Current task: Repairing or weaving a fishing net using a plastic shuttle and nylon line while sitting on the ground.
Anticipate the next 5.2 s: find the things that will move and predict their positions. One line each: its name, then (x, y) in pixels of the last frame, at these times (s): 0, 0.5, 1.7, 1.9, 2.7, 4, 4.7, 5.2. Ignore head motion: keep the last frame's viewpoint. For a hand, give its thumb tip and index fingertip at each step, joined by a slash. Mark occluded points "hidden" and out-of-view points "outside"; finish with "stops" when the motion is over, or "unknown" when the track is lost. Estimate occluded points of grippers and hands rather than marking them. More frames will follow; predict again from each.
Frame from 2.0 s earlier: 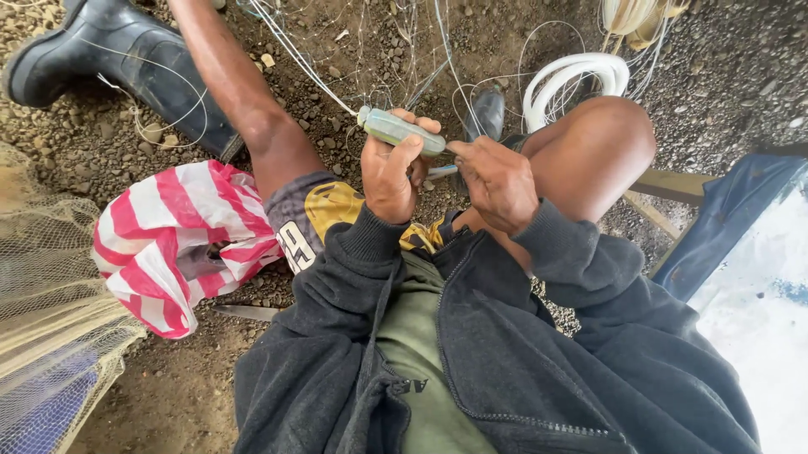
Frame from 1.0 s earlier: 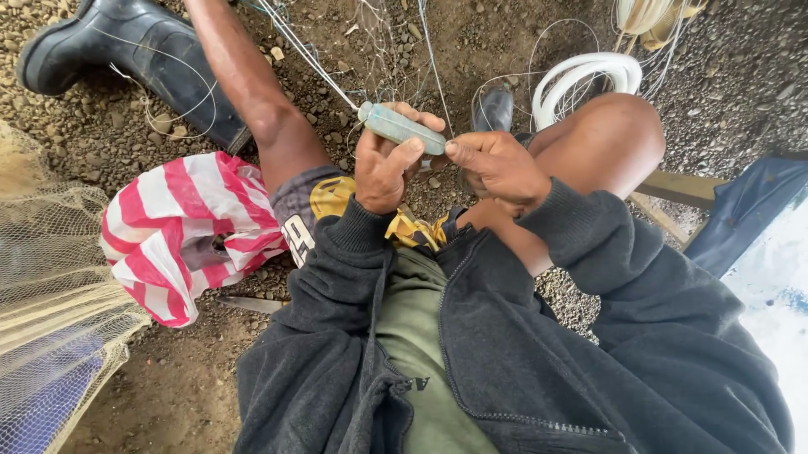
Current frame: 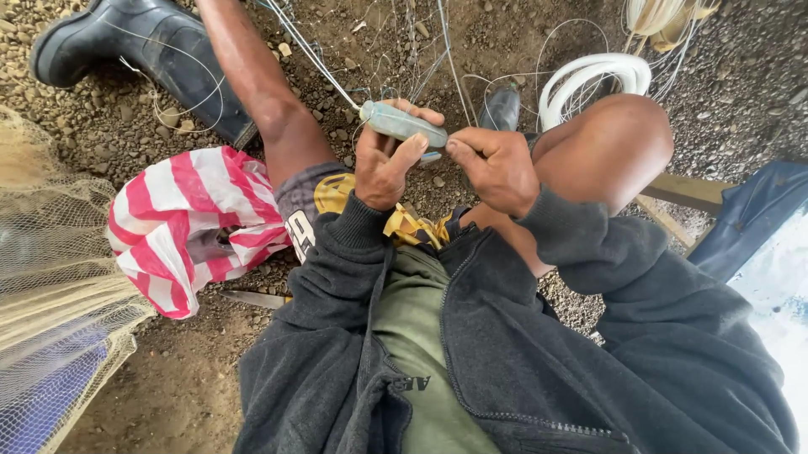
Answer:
grey-green oblong net float: (404, 125) (404, 125) (386, 140) (389, 139) (415, 141) (418, 119) (419, 120) (420, 111)
blue plastic netting shuttle with nylon line: (428, 156) (433, 158) (414, 175) (415, 174) hidden (356, 206) (625, 343) (562, 252)
left hand: (421, 137)/(410, 112) (420, 138)/(409, 114) (401, 158)/(395, 129) (402, 157)/(397, 128) (392, 201)/(400, 210) (344, 213)/(357, 198) (604, 328)/(611, 320) (632, 298)/(627, 296)
right hand: (457, 139)/(440, 144) (456, 136)/(437, 143) (431, 162)/(414, 159) (434, 163)/(417, 160) (452, 160)/(441, 171) (454, 145)/(449, 153) (442, 152)/(441, 145) (442, 144)/(444, 135)

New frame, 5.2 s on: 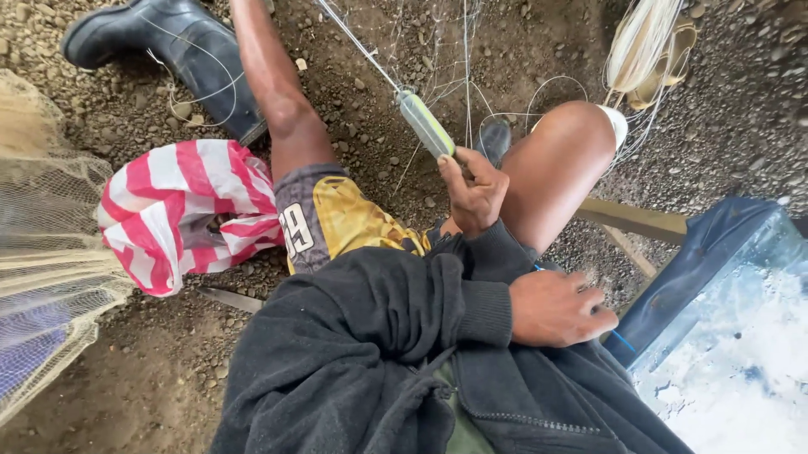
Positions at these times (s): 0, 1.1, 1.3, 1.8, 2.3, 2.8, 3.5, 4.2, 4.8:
grey-green oblong net float: (425, 124) (433, 119) (426, 121) (396, 146) (382, 141) (374, 145) (380, 143) stops
blue plastic netting shuttle with nylon line: (540, 267) (528, 257) (474, 181) (413, 148) (406, 140) (376, 159) (383, 219) (285, 162) (337, 177)
left hand: (601, 314)/(597, 313) (572, 306)/(575, 303) (488, 189)/(497, 180) (405, 173)/(397, 152) (405, 164)/(382, 124) (357, 171)/(361, 154) (384, 241)/(399, 226) (258, 175)/(259, 154) (353, 179)/(381, 169)
right hand: (442, 156)/(444, 148) (457, 144)/(453, 144) (459, 152)/(453, 151) (421, 169)/(422, 162) (406, 174)/(409, 165) (404, 178)/(400, 169) (414, 165)/(407, 164) (414, 166)/(409, 168) (415, 168)/(408, 171)

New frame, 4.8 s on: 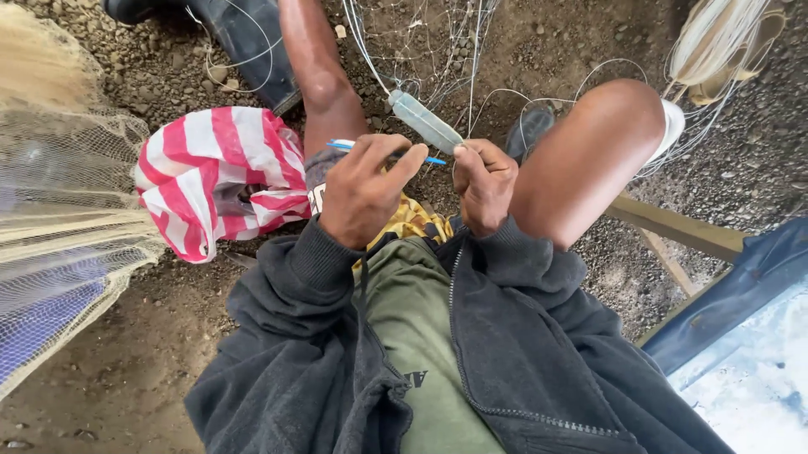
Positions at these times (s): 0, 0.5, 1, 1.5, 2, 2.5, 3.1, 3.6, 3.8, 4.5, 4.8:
blue plastic netting shuttle with nylon line: (383, 153) (401, 156) (421, 174) (384, 234) (421, 188) (432, 191) (415, 190) (426, 185) (421, 186) stops
left hand: (399, 156)/(429, 147) (425, 160)/(440, 156) (446, 214)/(466, 209) (387, 237)/(403, 225) (441, 174)/(443, 155) (444, 168)/(448, 155) (438, 167)/(436, 154) (448, 159)/(447, 151) (444, 164)/(444, 153) (445, 164)/(439, 153) (450, 165)/(445, 157)
right hand: (460, 149)/(452, 152) (459, 149)/(458, 166) (446, 165)/(453, 154) (449, 166)/(454, 157) (459, 163)/(457, 160) (454, 170)/(460, 160) (460, 158)/(454, 162) (470, 153)/(471, 174) (468, 153)/(468, 173) (464, 158)/(466, 182) (464, 159)/(462, 176)

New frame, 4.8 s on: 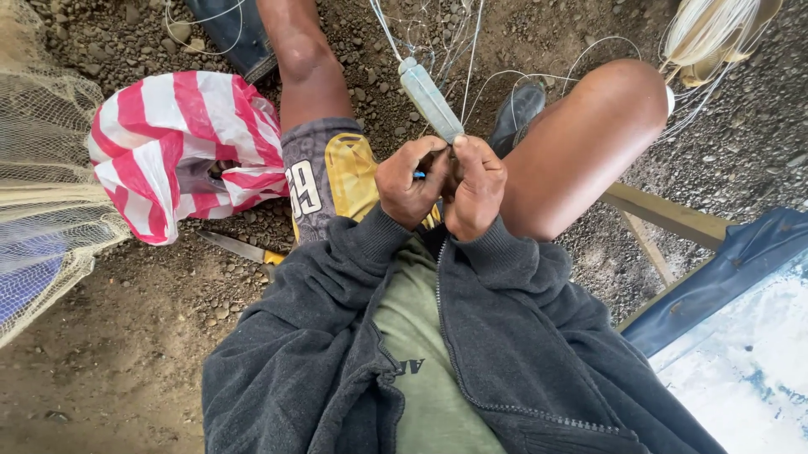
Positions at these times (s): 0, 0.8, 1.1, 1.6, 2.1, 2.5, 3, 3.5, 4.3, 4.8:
grey-green oblong net float: (431, 101) (447, 99) (449, 101) (448, 105) (453, 105) (440, 111) (449, 113) (439, 111) (408, 135) (409, 143)
blue plastic netting shuttle with nylon line: (418, 175) (455, 172) (449, 165) (430, 166) (397, 187) (431, 217) (411, 198) (411, 193) (427, 250) (415, 261)
left hand: (449, 148)/(445, 139) (465, 135)/(466, 134) (464, 133)/(465, 131) (456, 143)/(454, 141) (424, 161)/(433, 161) (460, 194)/(469, 185) (440, 180)/(445, 154) (450, 176)/(452, 147) (453, 221)/(462, 206) (434, 225)/(445, 204)
right hand: (462, 140)/(459, 159) (465, 141)/(470, 135) (459, 143)/(472, 139) (470, 149)/(473, 139) (485, 139)/(476, 137) (464, 149)/(465, 140) (480, 149)/(468, 154) (474, 148)/(475, 170) (433, 172)/(428, 174) (428, 180)/(419, 161)

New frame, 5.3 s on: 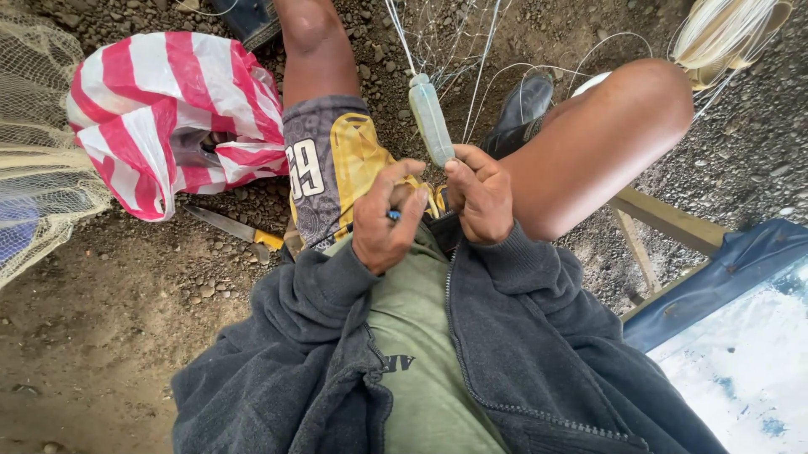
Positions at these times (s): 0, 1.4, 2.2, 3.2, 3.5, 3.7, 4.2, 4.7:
grey-green oblong net float: (432, 121) (419, 117) (411, 128) (415, 133) (416, 132) (419, 132) (427, 132) (436, 126)
blue plastic netting shuttle with nylon line: (394, 214) (387, 168) (399, 201) (399, 202) (396, 206) (399, 215) (406, 245) (408, 258)
left hand: (418, 189)/(422, 163) (409, 148)/(413, 147) (410, 164)/(416, 164) (420, 171)/(422, 170) (419, 181)/(422, 179) (427, 190)/(430, 185) (442, 232)/(458, 222) (442, 247)/(455, 242)
right hand: (449, 164)/(440, 145) (426, 159)/(434, 142) (434, 168)/(430, 156) (425, 176)/(433, 163) (428, 174)/(433, 163) (431, 174)/(436, 163) (436, 177)/(445, 163) (446, 164)/(442, 156)

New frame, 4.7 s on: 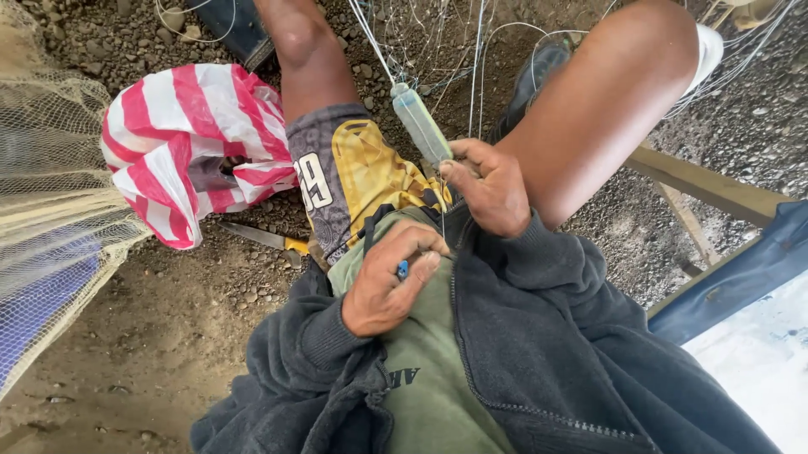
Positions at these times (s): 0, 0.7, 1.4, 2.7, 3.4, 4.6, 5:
grey-green oblong net float: (422, 125) (423, 119) (437, 116) (444, 99) (444, 98) (472, 75) (447, 81)
blue plastic netting shuttle with nylon line: (403, 269) (366, 285) (442, 293) (427, 312) (471, 296) (382, 118) (433, 99)
left hand: (436, 253)/(450, 246) (394, 261)/(407, 251) (458, 261)/(469, 258) (448, 277)/(458, 263) (483, 267)/(493, 252) (382, 97)/(418, 79) (439, 104)/(446, 79)
right hand: (437, 162)/(433, 154) (444, 157)/(442, 154) (465, 144)/(463, 160) (473, 139)/(464, 149) (466, 127)/(465, 155) (501, 105)/(495, 118) (472, 116)/(469, 121)

